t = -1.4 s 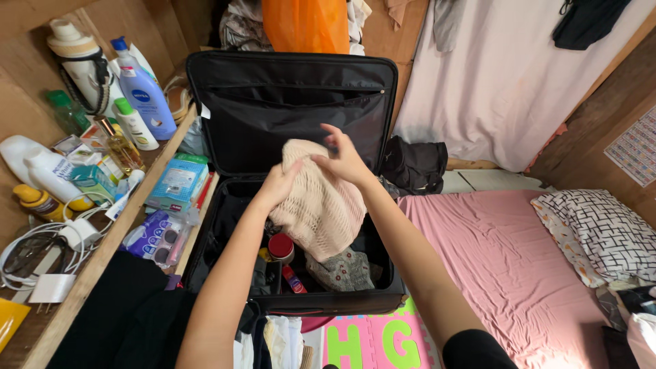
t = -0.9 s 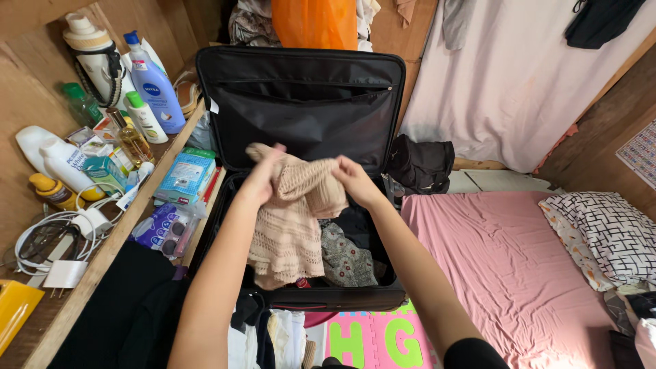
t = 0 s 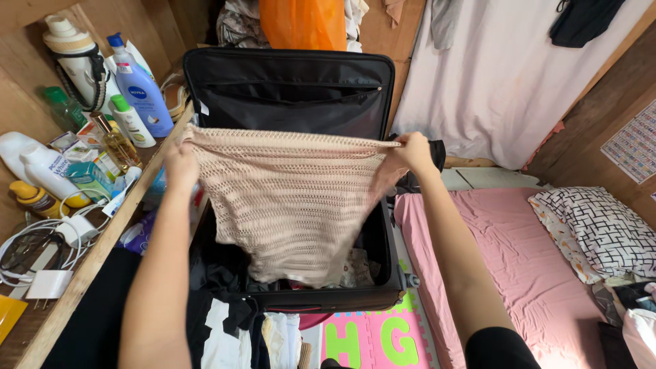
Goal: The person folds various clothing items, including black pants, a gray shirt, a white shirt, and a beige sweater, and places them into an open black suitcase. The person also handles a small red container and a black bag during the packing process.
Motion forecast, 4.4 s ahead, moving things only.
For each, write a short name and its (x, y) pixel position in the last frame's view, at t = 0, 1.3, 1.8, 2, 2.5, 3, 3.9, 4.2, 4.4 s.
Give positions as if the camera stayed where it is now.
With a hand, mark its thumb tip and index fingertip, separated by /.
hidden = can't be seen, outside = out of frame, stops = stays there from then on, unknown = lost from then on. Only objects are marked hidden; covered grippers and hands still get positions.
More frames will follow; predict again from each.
beige knit sweater: (293, 195) (302, 235) (295, 215) (306, 210) (305, 189) (300, 164) (291, 194) (300, 221) (297, 170)
left hand: (188, 143)/(192, 139) (314, 217)/(292, 194) (266, 186)/(265, 184) (272, 180)/(260, 168) (208, 138)/(213, 132) (155, 92)/(155, 88) (222, 189)/(254, 198) (221, 201)/(228, 197) (187, 144)/(195, 132)
right hand: (391, 146)/(396, 143) (311, 173)/(301, 181) (335, 147)/(341, 155) (341, 122)/(335, 126) (363, 119)/(358, 105) (407, 76)/(398, 69) (369, 173)/(339, 197) (372, 164)/(362, 161) (394, 112)/(387, 101)

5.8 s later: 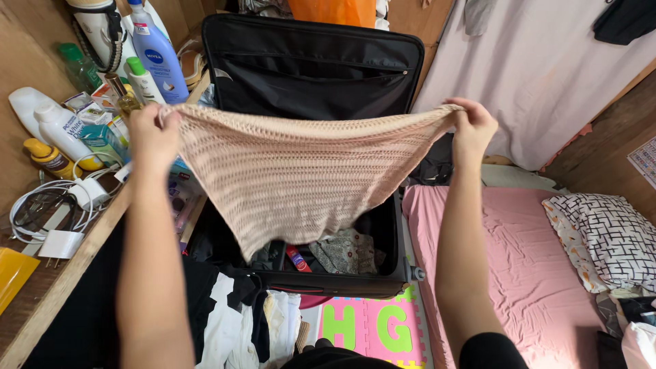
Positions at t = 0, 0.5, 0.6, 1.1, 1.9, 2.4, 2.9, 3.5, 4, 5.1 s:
beige knit sweater: (294, 169) (338, 165) (331, 179) (303, 155) (302, 174) (278, 214) (291, 228) (286, 203) (293, 226) (269, 212)
left hand: (177, 118)/(167, 114) (310, 69)/(317, 70) (321, 70)/(327, 77) (276, 74)/(276, 69) (242, 119)/(230, 96) (244, 234)/(249, 225) (278, 242)/(276, 242) (265, 197)/(257, 175) (270, 179)/(268, 165) (226, 196)/(252, 194)
right hand: (458, 108)/(455, 98) (352, 60)/(341, 48) (337, 62)/(331, 46) (340, 152)/(325, 142) (348, 101)/(349, 85) (335, 226)/(325, 217) (307, 237)/(307, 230) (308, 203)/(308, 178) (315, 205)/(304, 201) (294, 188)/(292, 187)

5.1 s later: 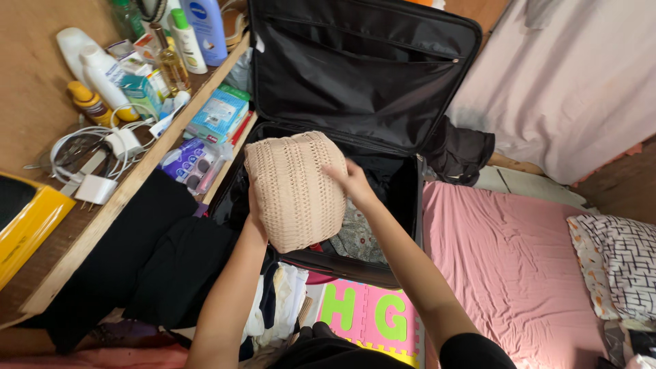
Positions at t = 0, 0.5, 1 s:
beige knit sweater: (295, 190) (233, 226) (170, 260)
left hand: (255, 166)/(280, 168) (209, 207)/(199, 174) (202, 227)/(180, 200)
right hand: (326, 170)/(322, 168) (262, 202)/(248, 201) (210, 232)/(215, 201)

